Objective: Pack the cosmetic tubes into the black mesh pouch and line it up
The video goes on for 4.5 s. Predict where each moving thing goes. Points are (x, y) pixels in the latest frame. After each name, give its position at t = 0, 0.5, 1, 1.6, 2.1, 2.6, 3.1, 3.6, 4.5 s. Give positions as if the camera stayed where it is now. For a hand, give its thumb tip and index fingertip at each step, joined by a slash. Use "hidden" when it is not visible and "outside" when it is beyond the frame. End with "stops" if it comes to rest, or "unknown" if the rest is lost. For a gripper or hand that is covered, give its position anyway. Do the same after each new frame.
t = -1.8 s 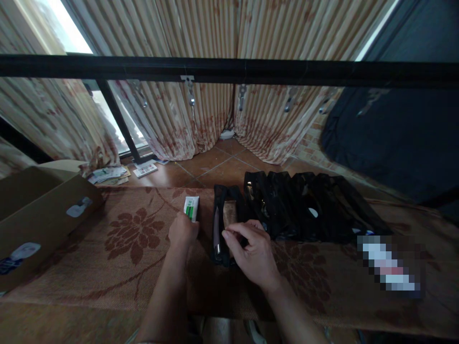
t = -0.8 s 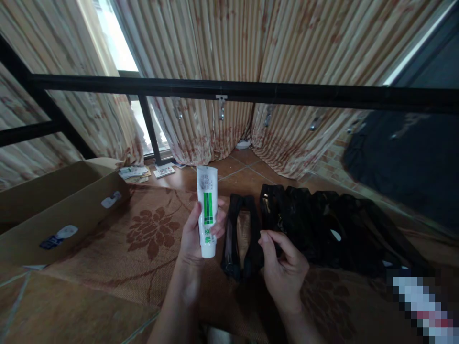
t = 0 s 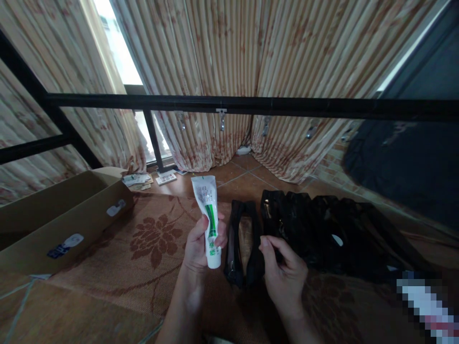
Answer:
white and green tube: (209, 222) (209, 223) (212, 223) (210, 221) (210, 221) (208, 219) (206, 220) (211, 227) (218, 242)
left hand: (209, 217)/(222, 218) (208, 211)/(225, 212) (212, 209)/(226, 212) (204, 204)/(226, 208) (228, 222)/(222, 208) (226, 220)/(220, 206) (202, 206)/(218, 206) (200, 204)/(222, 207) (220, 213)/(219, 210)

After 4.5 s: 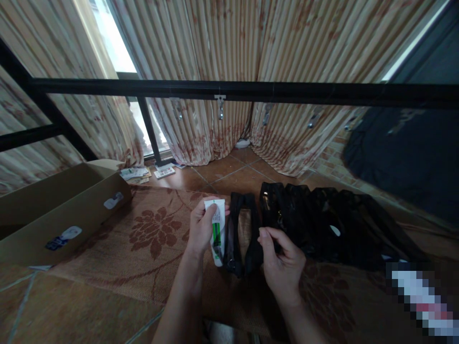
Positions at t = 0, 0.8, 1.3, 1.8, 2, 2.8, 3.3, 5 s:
white and green tube: (217, 233) (212, 238) (216, 233) (216, 229) (218, 227) (208, 227) (204, 209) (214, 212)
left hand: (218, 205)/(218, 202) (217, 210)/(216, 209) (222, 210)/(223, 208) (217, 209)/(220, 213) (220, 213)/(222, 219) (205, 199)/(224, 204) (214, 202)/(214, 199) (218, 225)/(214, 222)

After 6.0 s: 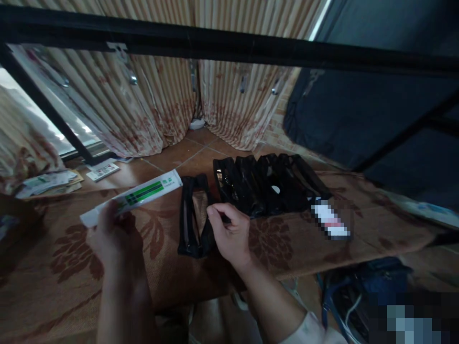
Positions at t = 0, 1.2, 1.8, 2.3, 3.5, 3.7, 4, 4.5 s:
white and green tube: (135, 197) (141, 197) (158, 193) (155, 194) (136, 201) stops
left hand: (118, 201)/(111, 212) (115, 197)/(131, 195) (158, 205)/(150, 202) (158, 204)/(149, 202) (148, 203)/(130, 193) stops

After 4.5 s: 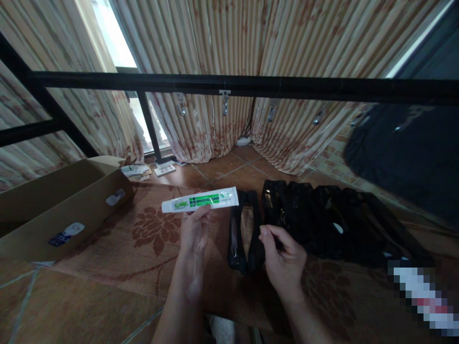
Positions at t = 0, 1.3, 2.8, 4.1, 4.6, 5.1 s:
white and green tube: (202, 201) (202, 201) (210, 204) (201, 211) (197, 210) (195, 213)
left hand: (211, 205)/(197, 194) (210, 206)/(199, 197) (200, 197)/(208, 192) (186, 198)/(199, 187) (180, 199)/(193, 188) (186, 199)/(191, 200)

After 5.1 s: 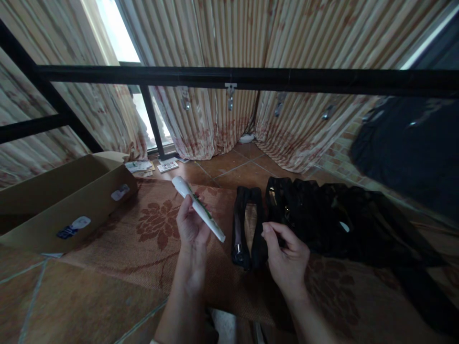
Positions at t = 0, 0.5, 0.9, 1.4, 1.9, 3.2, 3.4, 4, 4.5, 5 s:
left hand: (191, 195)/(195, 195) (199, 193)/(201, 198) (197, 192)/(200, 197) (196, 193)/(198, 196) (194, 192)/(197, 196) (185, 195)/(187, 198) stops

